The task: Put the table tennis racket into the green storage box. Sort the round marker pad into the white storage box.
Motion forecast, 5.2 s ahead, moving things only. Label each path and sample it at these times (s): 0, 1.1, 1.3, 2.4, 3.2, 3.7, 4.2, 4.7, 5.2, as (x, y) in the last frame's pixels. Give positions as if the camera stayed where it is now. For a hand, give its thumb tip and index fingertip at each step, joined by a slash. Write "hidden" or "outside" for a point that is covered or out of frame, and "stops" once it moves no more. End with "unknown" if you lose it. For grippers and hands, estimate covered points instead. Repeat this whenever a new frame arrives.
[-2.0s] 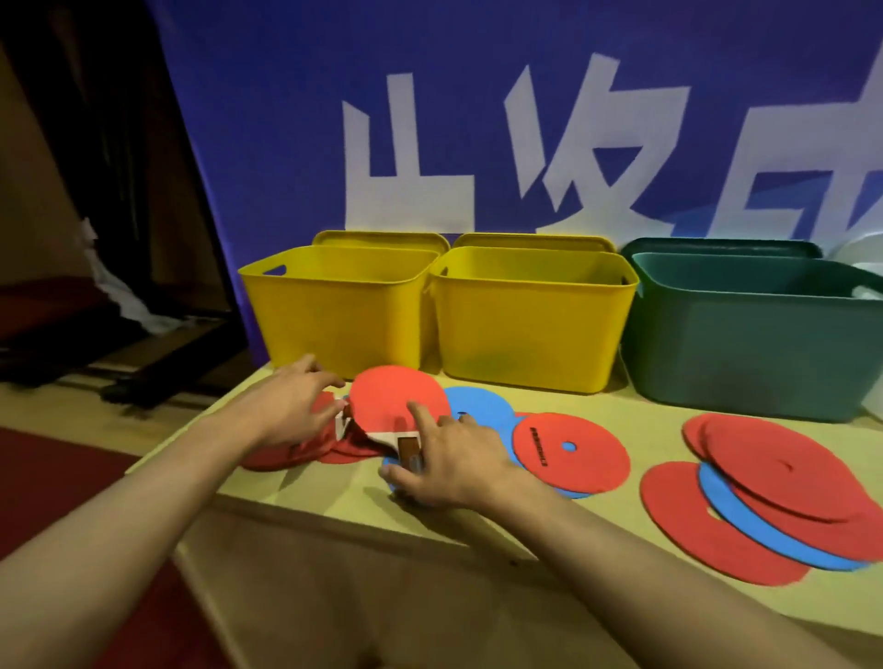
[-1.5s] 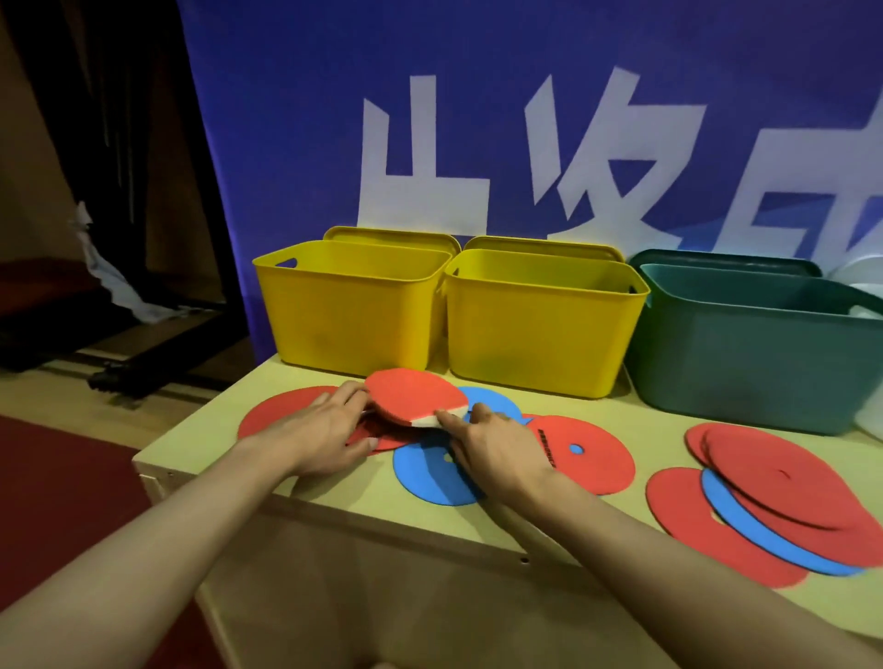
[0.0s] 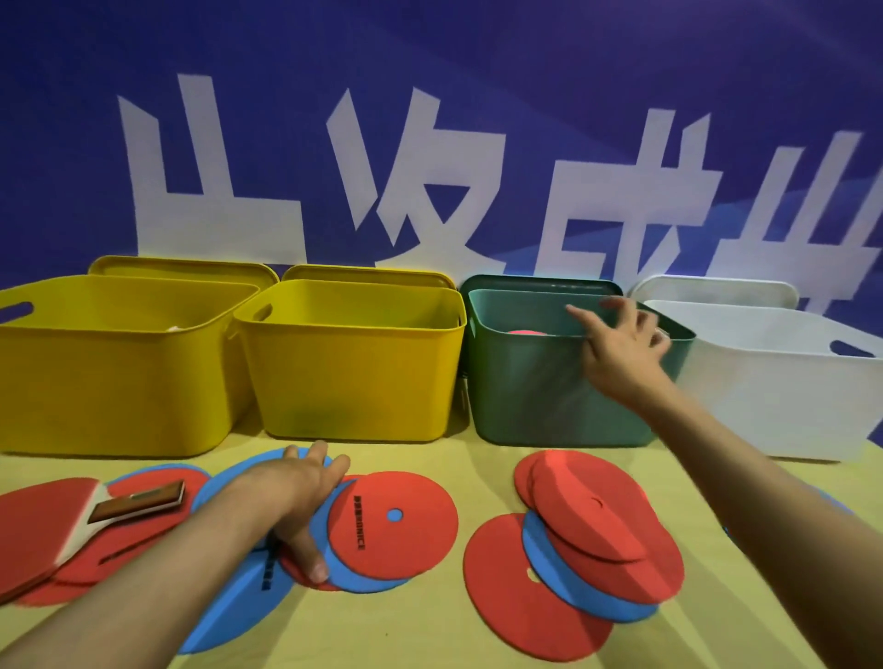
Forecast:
red table tennis racket: (48, 530) (48, 530) (43, 517) (544, 274) hidden hidden hidden hidden hidden
pair of blue marker pads: hidden hidden hidden (761, 522) (761, 522) (761, 522) (761, 522) (779, 527) (771, 533)
left hand: (313, 581)/(335, 469) outside/(57, 563) outside/(67, 561) (380, 548)/(404, 441) (379, 564)/(413, 490) (482, 565)/(530, 475) (613, 594)/(648, 518) (605, 571)/(646, 519) (632, 580)/(635, 523)
right hand: (591, 341)/(572, 303) (114, 534)/(125, 477) (131, 519)/(123, 473) (637, 308)/(624, 288) (634, 323)/(626, 293) (778, 525)/(796, 480) (793, 520)/(840, 506) (776, 512)/(835, 480) (769, 518)/(816, 467)

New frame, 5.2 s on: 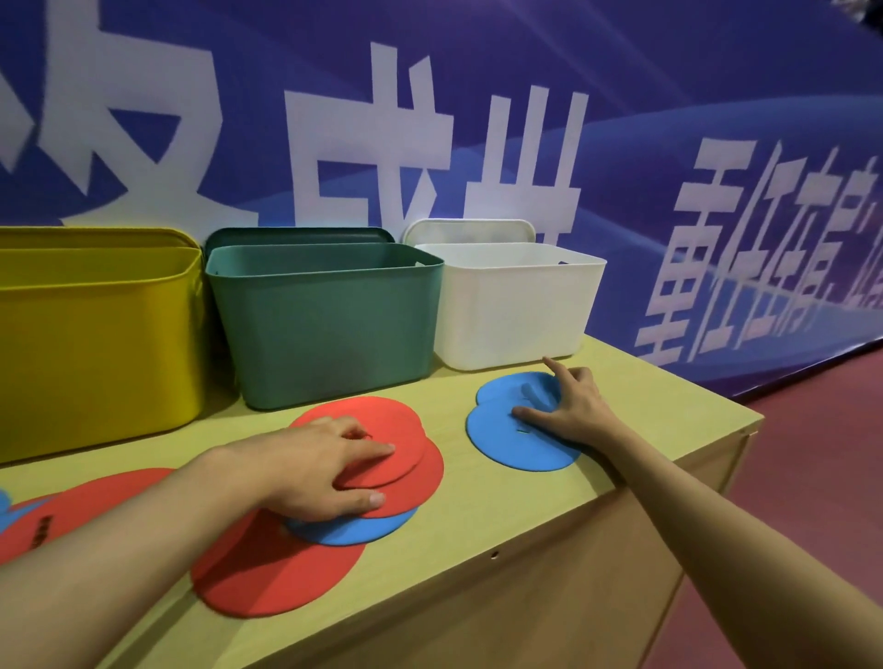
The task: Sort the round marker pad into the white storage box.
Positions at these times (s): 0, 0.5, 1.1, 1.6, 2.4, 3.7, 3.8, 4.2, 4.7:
pair of blue marker pads: (521, 421) (522, 419) (522, 404) (500, 226) hidden hidden hidden hidden hidden
red round marker pad: (373, 436) (373, 436) (373, 436) (373, 436) (373, 436) (373, 436) (373, 436) (352, 440) (348, 440)
left hand: (388, 496)/(399, 444) (416, 478)/(419, 437) (412, 483)/(416, 438) (390, 457)/(416, 449) (395, 468)/(414, 439) (222, 596)/(246, 494) stops
right hand: (515, 407)/(547, 358) (517, 410)/(547, 349) (534, 383)/(505, 342) (535, 199)/(528, 179) (502, 309)/(506, 269) (329, 444)/(383, 390) (320, 451)/(348, 406) (306, 495)/(320, 408) (307, 470)/(346, 382)

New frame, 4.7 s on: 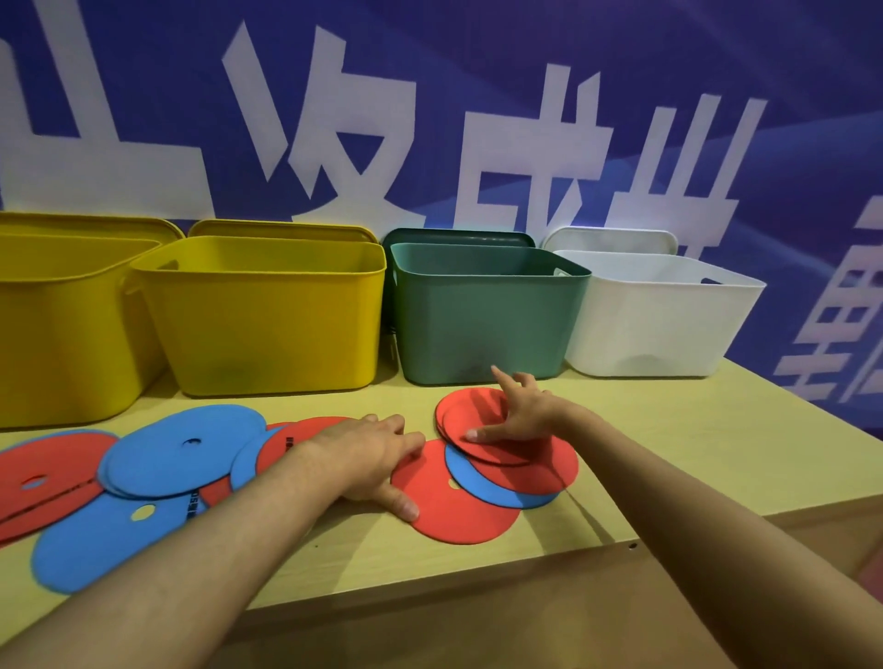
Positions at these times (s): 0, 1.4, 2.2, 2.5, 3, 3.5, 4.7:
red round marker pad: (486, 422) (482, 407) (572, 336) (624, 269) (636, 271) (646, 274) (646, 274)
pair of small red marker pads: (444, 411) (444, 411) (444, 411) (444, 411) (444, 411) (485, 410) (509, 436)
left hand: (416, 520)/(420, 447) (413, 522)/(421, 448) (446, 480)/(476, 419) (444, 463)/(482, 409) (447, 455)/(479, 408) (450, 474)/(452, 419) (441, 502)/(447, 445)
right hand: (466, 441)/(491, 372) (499, 408)/(489, 358) (598, 316)/(594, 294) (658, 242)/(655, 221) (642, 274)/(656, 221) (501, 447)/(497, 395) (548, 461)/(530, 440)

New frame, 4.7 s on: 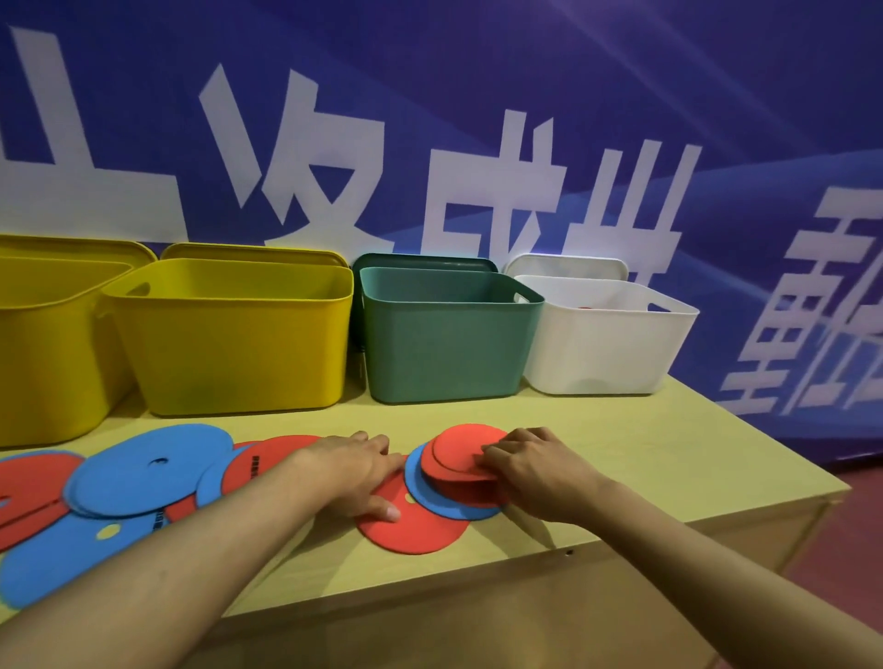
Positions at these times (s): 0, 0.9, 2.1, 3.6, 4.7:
pair of small red marker pads: (465, 452) (600, 230) hidden hidden hidden
red and blue marker pad pair: (454, 492) (454, 492) (449, 473) (588, 250) hidden
large red marker pad: (411, 516) (411, 516) (411, 516) (411, 516) (395, 496)
left hand: (397, 516)/(407, 461) (441, 492)/(442, 437) (413, 516)/(417, 449) (445, 505)/(457, 446) (318, 519)/(306, 445)
right hand: (498, 476)/(483, 456) (639, 245)/(628, 233) (453, 530)/(446, 456) (623, 257)/(617, 248) (367, 557)/(373, 466)

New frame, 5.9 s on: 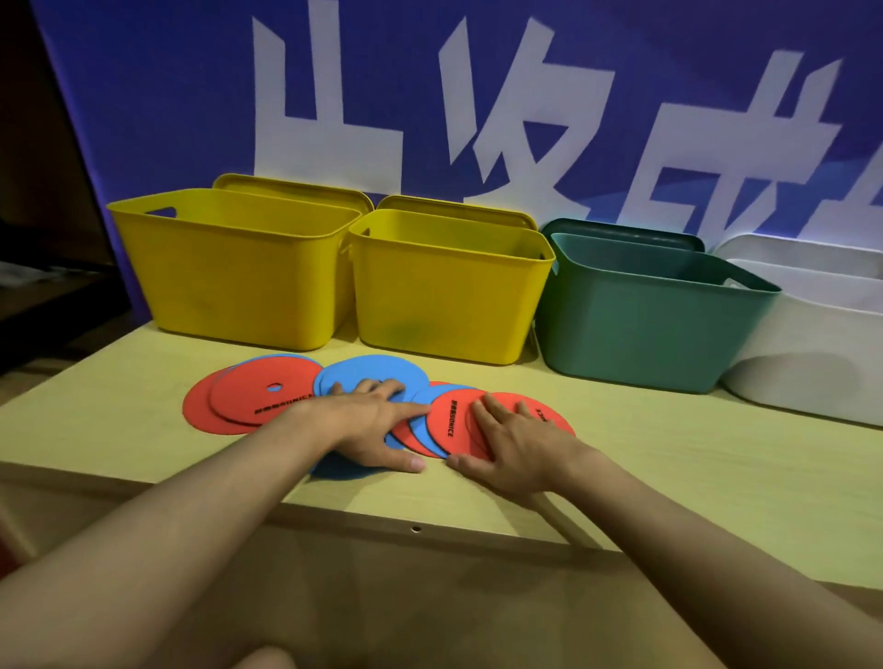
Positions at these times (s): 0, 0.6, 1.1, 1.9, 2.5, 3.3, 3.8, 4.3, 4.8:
large red marker pad: (533, 415) (541, 424) (723, 395) hidden hidden hidden hidden hidden hidden
red marker pad with black lettering: (466, 421) (564, 418) (767, 385) hidden hidden hidden hidden hidden hidden
blue and red marker pad pair: (421, 425) (421, 425) (421, 425) (421, 425) (421, 425) (464, 395) (565, 430) (632, 454) (770, 424)
left hand: (422, 464)/(427, 403) (500, 477)/(516, 391) (603, 477)/(635, 384) (621, 475)/(635, 420) (498, 430)/(501, 363) (371, 430)/(378, 392) (489, 457)/(496, 401) (592, 493)/(593, 431) (645, 491)/(654, 422)
right hand: (450, 460)/(476, 400) (546, 462)/(523, 402) (824, 419)/(757, 369) (785, 328)/(786, 281) (550, 425)/(543, 382) (455, 421)/(457, 417) (597, 465)/(587, 433) (661, 486)/(640, 449) (836, 463)/(776, 405)

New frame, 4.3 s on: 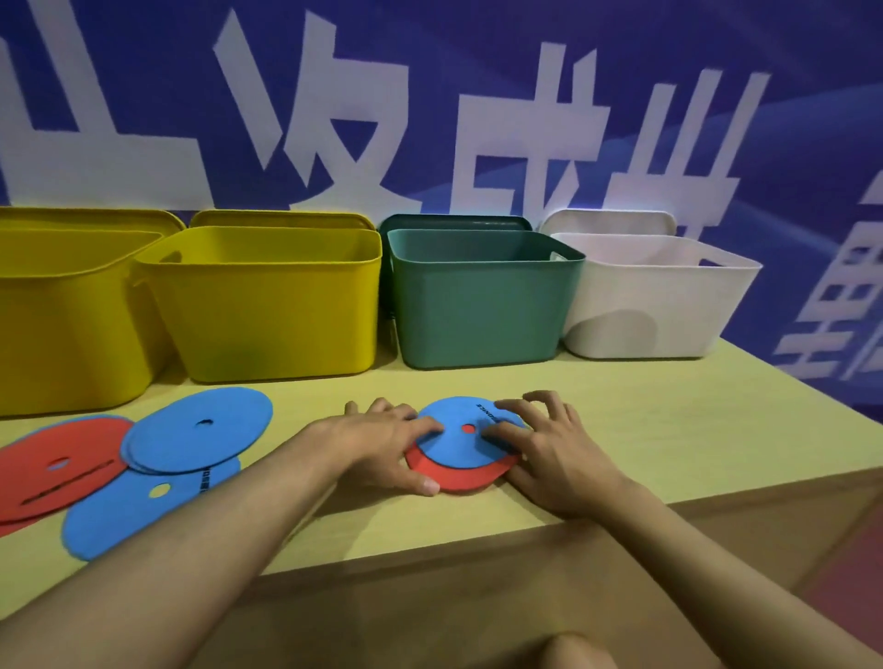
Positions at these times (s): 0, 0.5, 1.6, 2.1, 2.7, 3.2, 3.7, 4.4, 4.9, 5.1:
blue and red marker pad pair: (465, 439) (569, 384) hidden hidden hidden hidden hidden hidden hidden hidden
stack of blue marker pads: (200, 428) (200, 428) (200, 428) (200, 428) (199, 423) (219, 414) (467, 374) (619, 217) hidden hidden
left hand: (437, 486)/(441, 422) (490, 469)/(496, 400) (449, 453)/(441, 411) (82, 512)/(80, 460) (132, 514)/(124, 452) (146, 506)/(139, 436) (398, 444)/(399, 378) (468, 459)/(482, 392) (467, 451)/(469, 401) (369, 434)/(376, 392)
right hand: (503, 460)/(484, 429) (633, 402)/(582, 362) (484, 395)/(471, 356) (157, 490)/(178, 425) (168, 464)/(182, 402) (229, 434)/(205, 402) (526, 365)/(476, 342) (656, 223)/(642, 202) (537, 330)/(537, 335) (439, 372)/(435, 366)

